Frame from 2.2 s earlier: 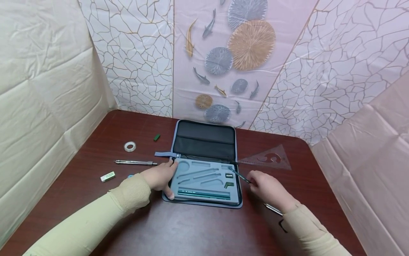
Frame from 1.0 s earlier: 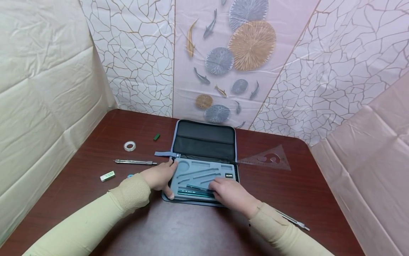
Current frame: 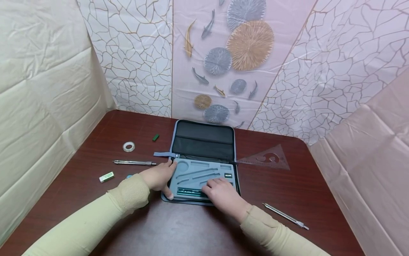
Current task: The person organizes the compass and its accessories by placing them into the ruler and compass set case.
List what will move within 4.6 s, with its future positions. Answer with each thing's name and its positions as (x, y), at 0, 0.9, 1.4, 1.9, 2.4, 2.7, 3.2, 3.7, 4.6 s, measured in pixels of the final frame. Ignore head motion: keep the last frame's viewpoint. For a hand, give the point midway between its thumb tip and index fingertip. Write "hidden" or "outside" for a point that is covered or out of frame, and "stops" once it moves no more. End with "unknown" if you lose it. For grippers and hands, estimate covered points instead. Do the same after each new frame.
silver drawing compass: (286, 216) (286, 216) (286, 216) (286, 216) (286, 216) (286, 216) (285, 212) (285, 212) (282, 206)
right hand: (209, 189) (208, 192) (213, 194) (238, 192) (272, 206) (288, 217) (298, 221) (298, 220) (297, 215)

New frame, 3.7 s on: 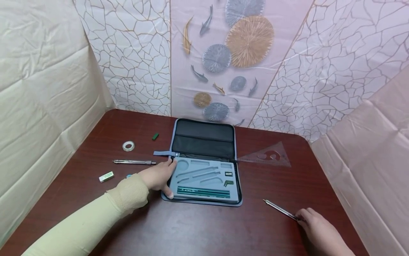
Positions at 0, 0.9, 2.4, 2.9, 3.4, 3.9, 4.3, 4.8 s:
silver drawing compass: (285, 212) (283, 207) (228, 174) (203, 173) (196, 173) stops
right hand: (300, 219) (298, 213) (247, 176) (222, 171) (214, 169) stops

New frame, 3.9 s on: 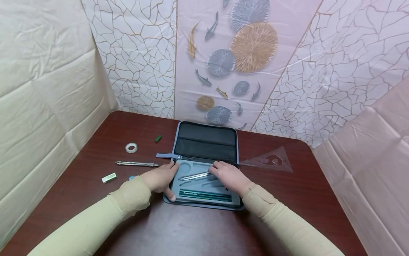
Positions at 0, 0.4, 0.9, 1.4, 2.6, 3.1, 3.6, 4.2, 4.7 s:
right hand: (216, 173) (217, 173) (217, 173) (218, 174) (241, 168) stops

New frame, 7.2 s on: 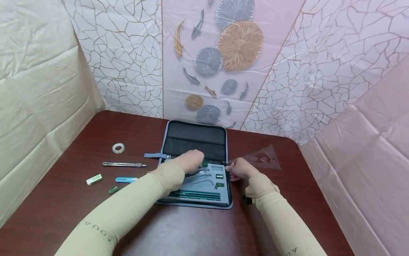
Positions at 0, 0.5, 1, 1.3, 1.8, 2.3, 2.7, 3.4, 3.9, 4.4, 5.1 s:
small green lead case: (204, 165) (198, 165) (192, 165) (191, 165) (189, 165) hidden hidden (187, 164) stops
silver divider compass: (124, 164) (124, 164) (124, 164) (124, 164) (124, 164) (124, 164) (124, 164) (124, 164) (124, 164) (130, 165) (139, 165)
left hand: (205, 165) (199, 164) (194, 164) (192, 164) (192, 161) (194, 163) (192, 165) (171, 154) (157, 154) (148, 161) (142, 165)

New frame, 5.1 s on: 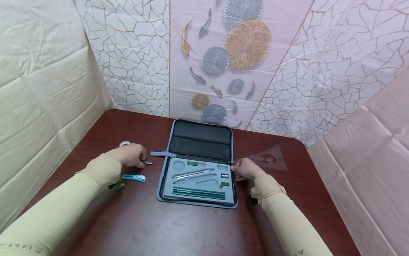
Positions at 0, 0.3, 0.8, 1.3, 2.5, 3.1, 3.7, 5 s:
silver divider compass: (147, 163) (149, 163) (151, 163) (154, 160) (203, 167) (213, 171) (214, 175) (212, 176)
left hand: (148, 163) (150, 163) (151, 164) (154, 162) (205, 169) (216, 171) (215, 174) (212, 175)

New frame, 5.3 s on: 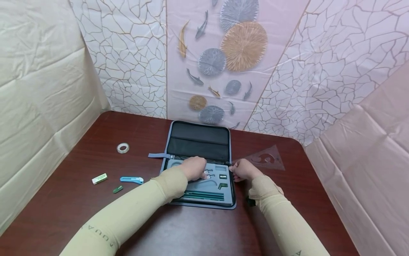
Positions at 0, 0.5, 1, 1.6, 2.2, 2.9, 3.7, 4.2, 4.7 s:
silver divider compass: (208, 177) (194, 180) stops
white tape roll: (123, 148) (123, 148) (123, 148) (125, 148) (127, 148) (128, 150) (137, 151) (150, 153) (161, 158)
left hand: (208, 176) (198, 173) (165, 152) (140, 146) (132, 152) (129, 150) (140, 151) (154, 155) (168, 159)

